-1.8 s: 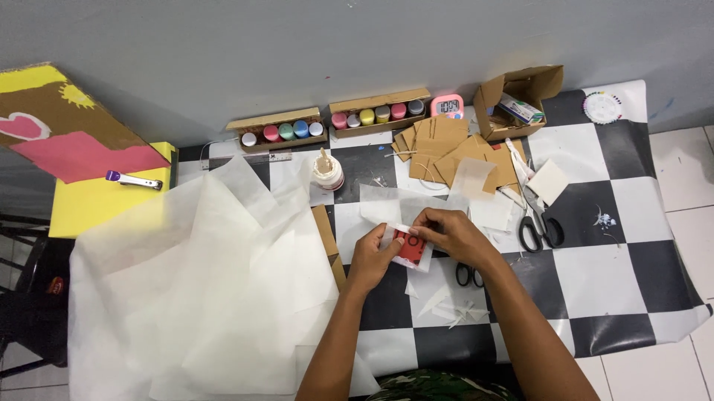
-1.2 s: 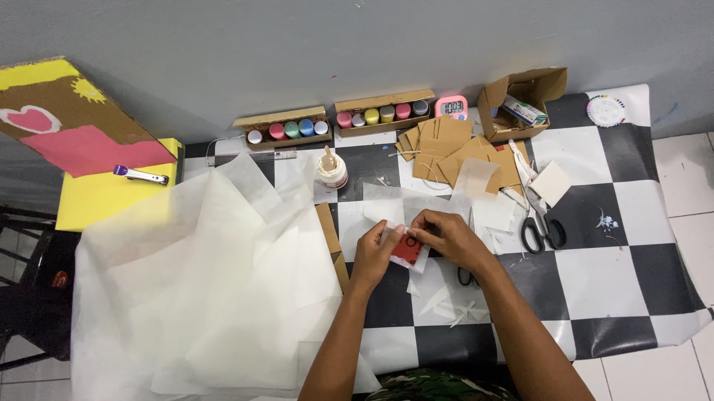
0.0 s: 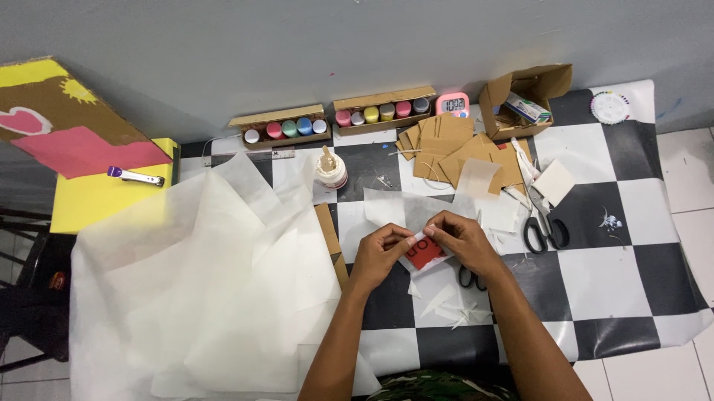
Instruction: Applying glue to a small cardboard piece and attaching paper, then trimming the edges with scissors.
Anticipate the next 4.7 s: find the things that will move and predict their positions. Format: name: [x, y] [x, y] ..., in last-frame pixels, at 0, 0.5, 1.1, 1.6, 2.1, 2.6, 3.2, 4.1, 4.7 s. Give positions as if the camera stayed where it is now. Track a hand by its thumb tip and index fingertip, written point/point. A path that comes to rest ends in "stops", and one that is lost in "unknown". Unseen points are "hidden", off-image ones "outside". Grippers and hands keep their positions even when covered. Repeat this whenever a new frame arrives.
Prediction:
red cardboard square with white paper: [423, 252] [423, 253] [422, 254] [422, 250] [418, 243] [415, 241] [414, 239] [410, 230] [405, 226]
left hand: [414, 240]/[416, 235] [414, 242]/[415, 232] [413, 239]/[412, 234] [409, 237]/[406, 236] [414, 235]/[408, 231] [411, 234]/[404, 229] [409, 232]/[403, 227] [409, 227]/[398, 219] [410, 234]/[382, 206]
right hand: [425, 229]/[423, 232] [425, 228]/[424, 232] [417, 236]/[417, 234] [420, 242]/[418, 219] [421, 243]/[421, 206] [428, 228]/[429, 231] [426, 228]/[426, 230] [427, 232]/[426, 225] [422, 234]/[422, 220]

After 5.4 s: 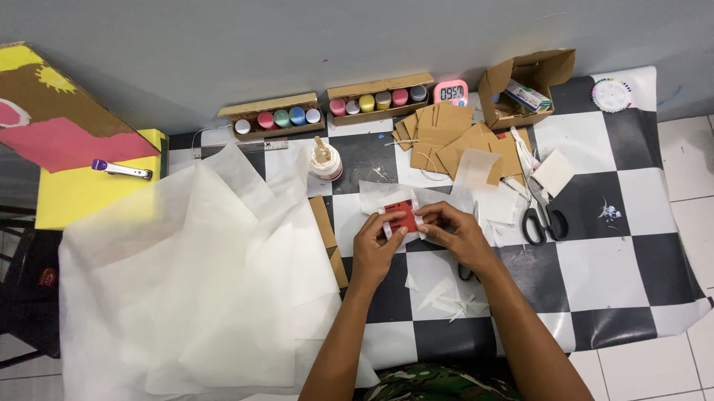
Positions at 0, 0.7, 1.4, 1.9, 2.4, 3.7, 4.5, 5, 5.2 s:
red cardboard square with white paper: [402, 218] [400, 218] [402, 220] [402, 221] [403, 221] [400, 229] [402, 234] stops

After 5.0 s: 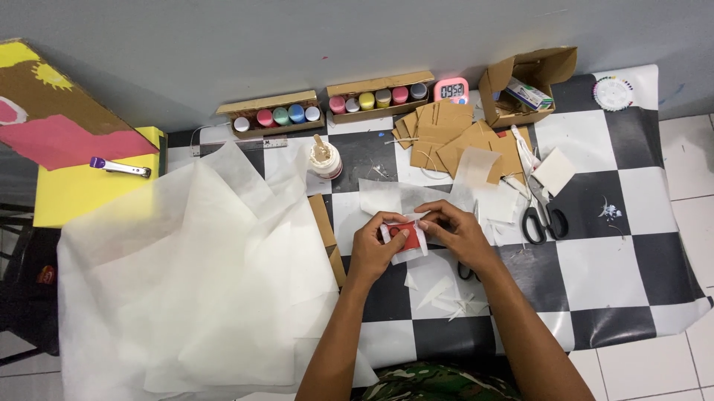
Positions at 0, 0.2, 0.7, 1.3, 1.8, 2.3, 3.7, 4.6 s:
red cardboard square with white paper: [404, 236] [404, 238] [403, 240] [400, 239] [400, 241] [395, 220] stops
left hand: [406, 231]/[406, 222] [410, 231]/[406, 223] [416, 235]/[410, 226] [413, 236]/[407, 226] [414, 240]/[402, 218] [399, 221]/[382, 201] [411, 225]/[410, 213] [412, 227]/[409, 212]
right hand: [421, 224]/[415, 210] [421, 225]/[415, 211] [419, 224]/[412, 217] [420, 224]/[414, 214] [419, 230]/[410, 223] [419, 226]/[415, 215] [414, 229]/[412, 218] [433, 223]/[432, 214]

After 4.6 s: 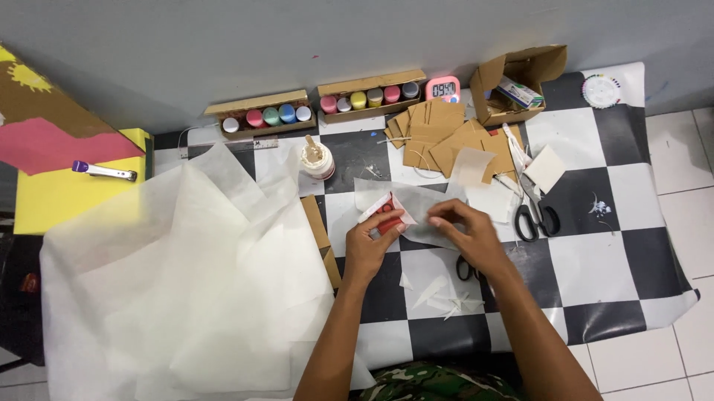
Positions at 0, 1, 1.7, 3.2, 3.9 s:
small black-handled scissors: [466, 265] [482, 248] [446, 235] [464, 220] [443, 226]
left hand: [406, 226]/[403, 211] [403, 228]/[399, 212] [397, 229]/[395, 213] [401, 235]/[399, 219] [406, 244]/[406, 228]
right hand: [427, 221]/[426, 212] [477, 273]/[488, 259] [476, 254]/[460, 228] [481, 239]/[469, 215] [443, 238]/[439, 222]

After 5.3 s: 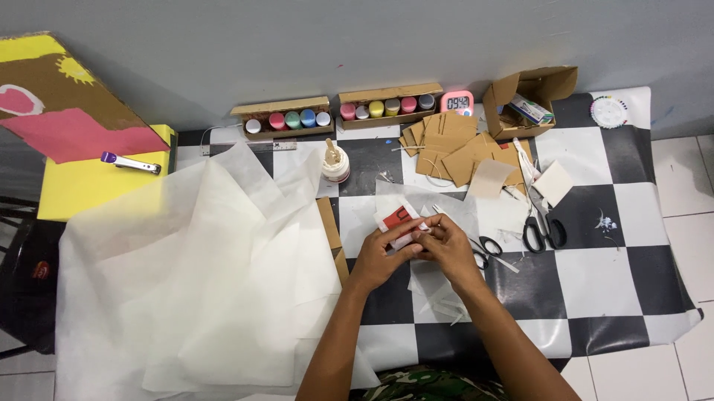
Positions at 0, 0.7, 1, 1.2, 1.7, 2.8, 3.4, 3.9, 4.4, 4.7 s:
small black-handled scissors: [473, 243] [473, 243] [473, 243] [466, 236] [466, 238] [457, 237] [455, 237] [479, 236] [454, 247] [452, 243]
left hand: [423, 247]/[423, 219] [409, 234]/[420, 217] [407, 234]/[418, 220] [403, 231]/[414, 217] [401, 231]/[412, 216] [404, 234]/[414, 219] stops
right hand: [415, 235]/[421, 226] [418, 238]/[422, 225] [437, 240]/[441, 231] [484, 256]/[484, 242] [478, 264]/[475, 245] [482, 253]/[465, 234] [482, 247]/[464, 234] [491, 252]/[481, 232] [476, 267]/[465, 245] [475, 259]/[463, 242]

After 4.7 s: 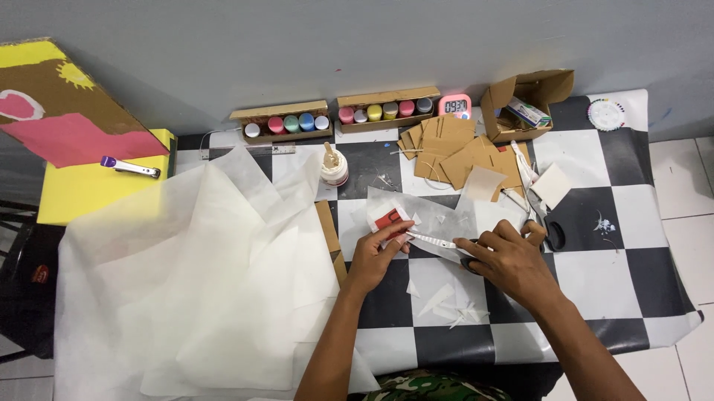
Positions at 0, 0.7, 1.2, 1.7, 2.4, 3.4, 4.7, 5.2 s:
red cardboard square with white paper: [392, 224] [392, 224] [393, 223] [397, 227] [411, 231] [412, 225] [410, 226] [404, 228]
small black-handled scissors: [450, 245] [473, 239] [464, 240] [444, 209] stops
left hand: [402, 238]/[412, 223] [402, 239]/[412, 224] [402, 239]/[414, 230] [407, 245]/[423, 240] [393, 227]/[388, 212] [403, 225]/[391, 207] [400, 232]/[405, 217] [412, 233]/[420, 222]
right hand: [472, 261]/[460, 243] [488, 262]/[481, 243] [475, 268]/[476, 253] [418, 237]/[415, 231] [427, 236]/[426, 233] [428, 230]/[428, 228] [425, 231]/[424, 229] [422, 233]/[422, 232]

